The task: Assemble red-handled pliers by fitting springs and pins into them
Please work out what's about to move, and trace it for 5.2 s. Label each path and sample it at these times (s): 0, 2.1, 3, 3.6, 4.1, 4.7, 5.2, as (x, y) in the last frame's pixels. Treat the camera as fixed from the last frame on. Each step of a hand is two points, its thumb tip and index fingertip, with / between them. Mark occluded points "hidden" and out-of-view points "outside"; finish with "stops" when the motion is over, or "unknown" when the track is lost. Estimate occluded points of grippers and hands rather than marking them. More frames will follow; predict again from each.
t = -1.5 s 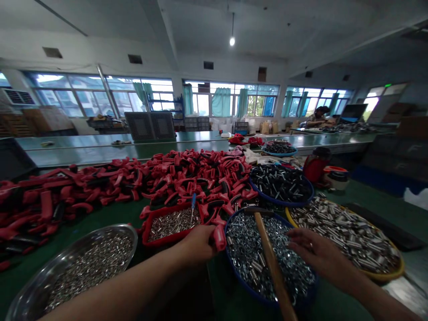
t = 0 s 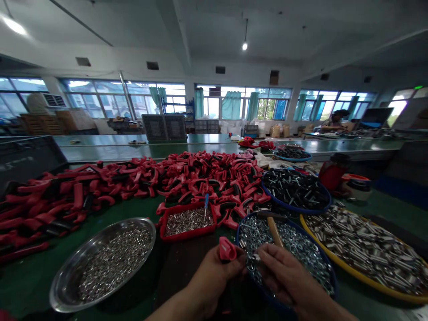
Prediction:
red and black plier handle with socket end: (227, 251) (212, 273) (258, 242) (247, 223) (233, 248) (222, 263) (226, 286)
metal coil spring: hidden hidden hidden hidden (257, 255) (249, 262) (238, 261)
left hand: (249, 257)/(242, 254) (229, 274)/(220, 279) (251, 246)/(253, 238) (258, 235)/(257, 234) (258, 255)/(255, 250) (245, 263)/(239, 259) (245, 287)/(241, 286)
right hand: (256, 250)/(258, 261) (271, 204)/(267, 201) (288, 238)/(284, 231) (281, 238)/(276, 232) (261, 244)/(256, 243) (249, 250)/(249, 255) (241, 259)/(241, 252)

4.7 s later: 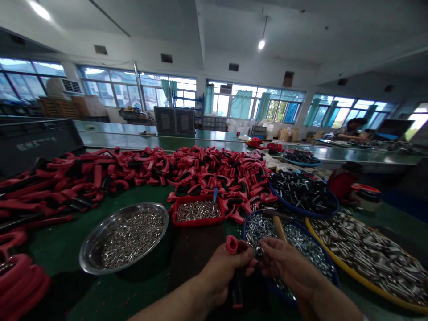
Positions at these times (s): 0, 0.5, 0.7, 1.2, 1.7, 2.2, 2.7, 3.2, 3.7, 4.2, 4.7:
red and black plier handle with socket end: (233, 250) (236, 271) (237, 275) (239, 287) (222, 263) (223, 265) (227, 266) (227, 262) (215, 256) stops
metal coil spring: (259, 252) (251, 248) (241, 251) (240, 269) (221, 252) (222, 253) (221, 253) (222, 248) (219, 247) stops
small metal nut: hidden hidden hidden hidden hidden hidden hidden (229, 257) (225, 253) (227, 252) (223, 250)
left hand: (256, 252)/(248, 249) (254, 272)/(249, 273) unknown
right hand: (259, 241)/(258, 246) (254, 247)/(253, 241) (248, 253)/(245, 249) (235, 257)/(235, 260) (272, 248)/(263, 241) (273, 237)/(265, 235) (236, 263)/(227, 245) (236, 265)/(230, 246) (236, 265)/(224, 242) (232, 255)/(223, 246) (234, 255)/(222, 243)

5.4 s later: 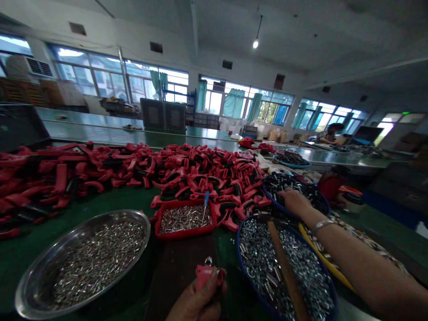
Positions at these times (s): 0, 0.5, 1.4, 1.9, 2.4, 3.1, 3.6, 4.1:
red and black plier handle with socket end: (206, 276) (200, 265) (186, 275) outside (166, 306) (159, 301) (163, 296) (169, 302)
metal coil spring: (209, 261) (198, 257) (193, 250) (169, 288) (162, 277) (151, 283) (157, 281) (167, 274)
black-headed metal bolt: hidden (273, 195) hidden hidden (192, 301) (183, 293) (188, 293) (186, 314)
left hand: (218, 267)/(223, 273) (204, 257)/(210, 266) (185, 281)/(201, 286) outside (179, 311)/(185, 298) (170, 286)/(181, 288) (173, 282)/(179, 293) outside/(184, 304)

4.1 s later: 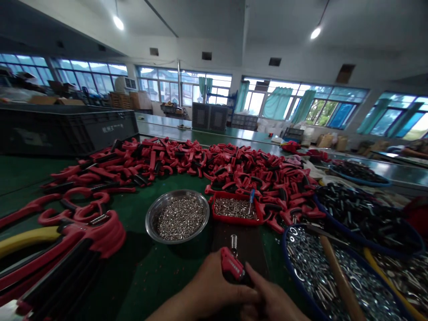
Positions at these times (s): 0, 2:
red and black plier handle with socket end: (232, 265) (250, 253)
wooden-handled hammer: (338, 273) (333, 255)
metal coil spring: (234, 243) (265, 257)
left hand: (260, 296)/(245, 270) (249, 235)/(244, 233)
right hand: (245, 273)/(238, 303) (332, 276)/(325, 270)

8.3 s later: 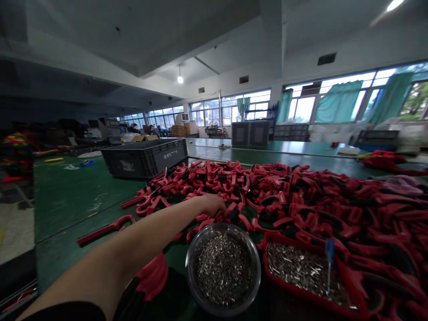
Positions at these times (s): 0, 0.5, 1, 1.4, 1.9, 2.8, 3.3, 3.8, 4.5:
red and black plier handle with curved jaw: (231, 212) (229, 219) (226, 233) outside outside outside hidden outside outside
left hand: (222, 211)/(224, 208) (205, 205)/(206, 208) (234, 238)/(245, 226) outside outside outside unknown

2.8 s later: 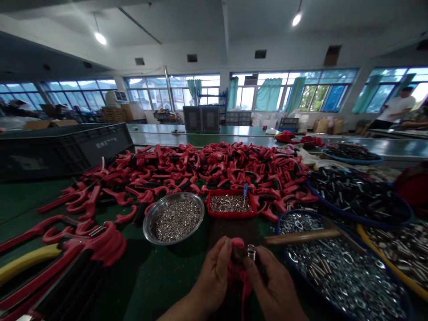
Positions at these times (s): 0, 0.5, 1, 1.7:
red and black plier handle with socket end: (245, 284) (246, 290) (249, 293) (232, 257)
red and black plier handle with curved jaw: (236, 252) (240, 265) (242, 266) (231, 234)
metal coil spring: (251, 253) (251, 260) (249, 263) (239, 238)
left hand: (233, 244)/(243, 253) (239, 250)/(248, 267) (239, 243)/(246, 261) (244, 280)/(229, 225)
right hand: (246, 260)/(239, 258) (248, 267)/(241, 268) (244, 269)/(235, 264) (242, 237)/(246, 253)

